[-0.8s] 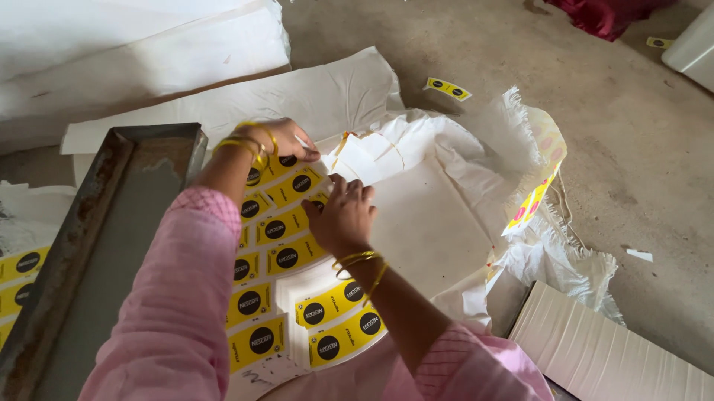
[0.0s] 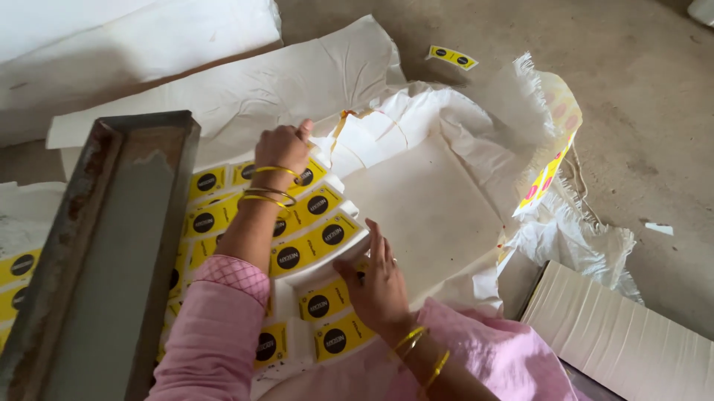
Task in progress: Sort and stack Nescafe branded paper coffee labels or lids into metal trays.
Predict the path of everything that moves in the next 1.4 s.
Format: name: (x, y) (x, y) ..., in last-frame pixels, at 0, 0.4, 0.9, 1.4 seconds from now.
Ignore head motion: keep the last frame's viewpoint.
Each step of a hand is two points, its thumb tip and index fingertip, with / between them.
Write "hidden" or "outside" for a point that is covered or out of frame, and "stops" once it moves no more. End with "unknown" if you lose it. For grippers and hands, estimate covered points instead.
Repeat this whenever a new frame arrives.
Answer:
stack of yellow Nescafe labels: (311, 246) (307, 255) (326, 260) (318, 262)
left hand: (310, 122)/(298, 142) (325, 158)/(304, 135) (344, 266)/(335, 237) (295, 225)/(308, 208)
right hand: (335, 265)/(370, 221) (352, 265)/(365, 229) (389, 263)/(391, 243) (328, 204)/(335, 226)

